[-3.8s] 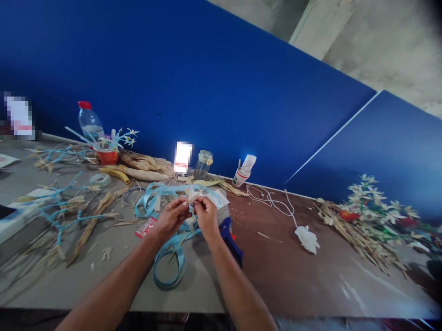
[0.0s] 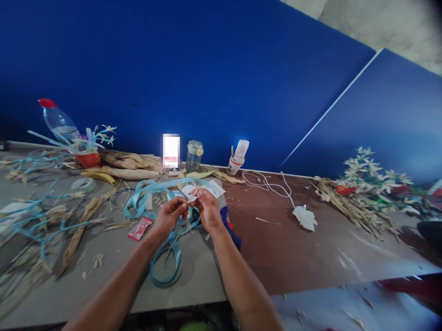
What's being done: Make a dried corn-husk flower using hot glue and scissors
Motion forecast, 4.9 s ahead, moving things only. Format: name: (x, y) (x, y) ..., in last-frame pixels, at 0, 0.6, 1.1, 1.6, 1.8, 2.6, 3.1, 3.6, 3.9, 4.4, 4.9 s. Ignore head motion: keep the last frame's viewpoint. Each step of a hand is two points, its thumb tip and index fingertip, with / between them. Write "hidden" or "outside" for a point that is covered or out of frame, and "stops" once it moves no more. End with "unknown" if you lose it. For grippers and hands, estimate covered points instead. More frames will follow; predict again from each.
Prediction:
pale corn-husk flower piece: (190, 199) (188, 200) (188, 199) (187, 200) (185, 200) (182, 197) (184, 201) (185, 201) (180, 197) (180, 197) (177, 194)
left hand: (189, 204)/(187, 206) (188, 205)/(189, 207) (187, 203)/(187, 209) (182, 204)/(186, 205) (181, 203)/(185, 204) (177, 201)/(179, 203) (179, 203)/(182, 203) (180, 204)/(183, 204) (175, 200)/(178, 202) (173, 200)/(176, 205) (174, 199)/(178, 196)
right hand: (199, 191)/(193, 194) (192, 197)/(191, 201) (192, 197)/(191, 202) (192, 198)/(192, 202) (192, 198)/(193, 201) (202, 191)/(205, 199) (189, 197)/(191, 201) (194, 196)/(196, 201) (204, 189)/(204, 198) (199, 191)/(196, 199) (196, 192)/(191, 200)

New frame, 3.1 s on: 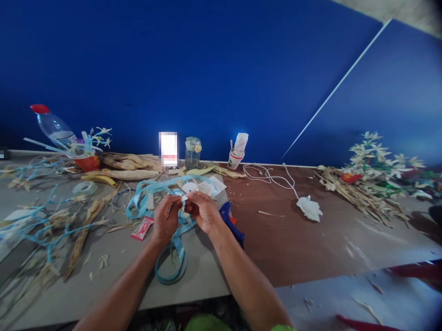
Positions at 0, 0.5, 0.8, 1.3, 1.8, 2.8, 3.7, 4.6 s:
pale corn-husk flower piece: (184, 199) (184, 199) (179, 195) (179, 196) (176, 193) (185, 195) (182, 196) (188, 202)
left hand: (179, 201)/(181, 201) (180, 202)/(183, 202) (175, 198)/(178, 201) (173, 199)/(176, 204) (174, 197)/(178, 194) (184, 200)/(185, 195) (182, 199)/(182, 197) (189, 204)/(189, 207)
right hand: (188, 194)/(190, 199) (193, 193)/(196, 198) (203, 186)/(204, 195) (199, 188)/(195, 197) (195, 189)/(190, 198) (185, 198)/(186, 199) (184, 200)/(185, 200) (188, 197)/(191, 201)

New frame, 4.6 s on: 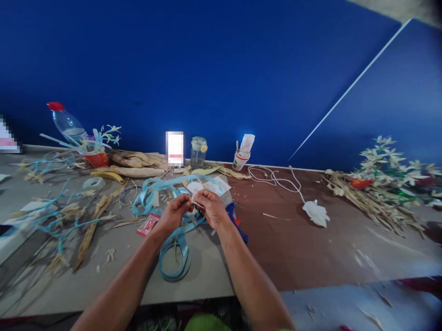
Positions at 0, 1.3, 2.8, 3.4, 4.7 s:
pale corn-husk flower piece: (193, 200) (189, 200) (171, 185) stops
left hand: (194, 203)/(194, 205) (187, 198)/(187, 199) (171, 190)/(169, 191) (176, 192)/(176, 193) (179, 194)/(177, 195)
right hand: (194, 196)/(196, 200) (191, 204)/(195, 204) (192, 214)/(195, 215) (194, 210)/(195, 210) (191, 206)/(191, 205)

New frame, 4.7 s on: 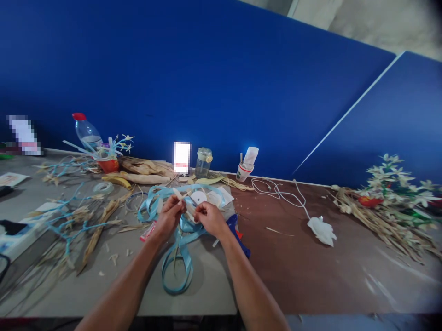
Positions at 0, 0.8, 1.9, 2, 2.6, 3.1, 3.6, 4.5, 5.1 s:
pale corn-husk flower piece: (178, 195) (179, 197) (187, 201) (187, 202) (186, 201) (187, 198) (191, 203) (196, 203) (196, 204)
pale corn-husk petal: (193, 210) (192, 206) (200, 206) (201, 206) (201, 203) stops
left hand: (183, 202)/(181, 203) (190, 205)/(186, 208) (197, 210)/(195, 213) (197, 210)/(196, 213) (196, 209)/(194, 212) (188, 203)/(190, 207) (192, 207)/(192, 209) (194, 209)/(196, 208) (195, 210)/(196, 211)
right hand: (194, 215)/(194, 215) (195, 211)/(197, 206) (207, 200)/(208, 208) (209, 198)/(209, 206) (199, 205)/(201, 211) (206, 201)/(206, 207) (205, 201)/(205, 208) (203, 202)/(205, 208) (202, 203)/(205, 209)

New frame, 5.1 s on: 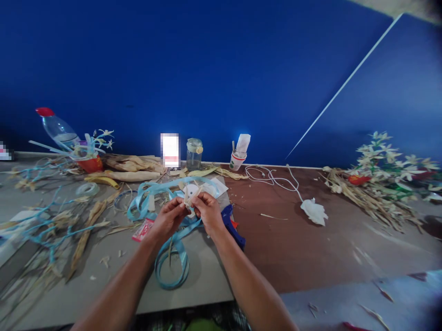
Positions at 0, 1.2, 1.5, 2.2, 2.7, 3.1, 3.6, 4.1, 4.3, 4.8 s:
right hand: (193, 197)/(197, 203) (187, 205)/(190, 209) (187, 206)/(189, 209) (197, 203)/(201, 206) (209, 190)/(212, 195) (195, 197)/(194, 202) (191, 202)/(193, 206) stops

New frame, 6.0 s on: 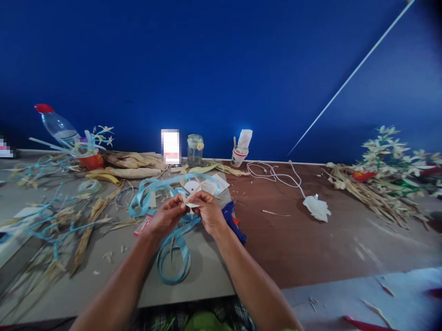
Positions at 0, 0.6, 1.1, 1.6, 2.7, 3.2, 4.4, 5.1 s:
blue hot glue gun: (231, 221) (231, 221) (231, 221) hidden (223, 211) (205, 203) stops
pale corn-husk flower piece: (190, 203) (189, 205) (188, 205) (177, 195) (174, 195) (174, 193) (180, 199) (180, 198)
left hand: (186, 206)/(187, 205) (187, 206)/(186, 206) (186, 207)/(185, 207) (176, 200)/(174, 199) (175, 200)/(172, 201) (175, 199)/(173, 199) stops
right hand: (189, 199)/(193, 202) (190, 199)/(193, 203) (192, 197)/(194, 203) (200, 191)/(199, 190) (219, 226)/(215, 214) (203, 212)/(200, 208) (204, 215)/(204, 218) (205, 212)/(205, 215)

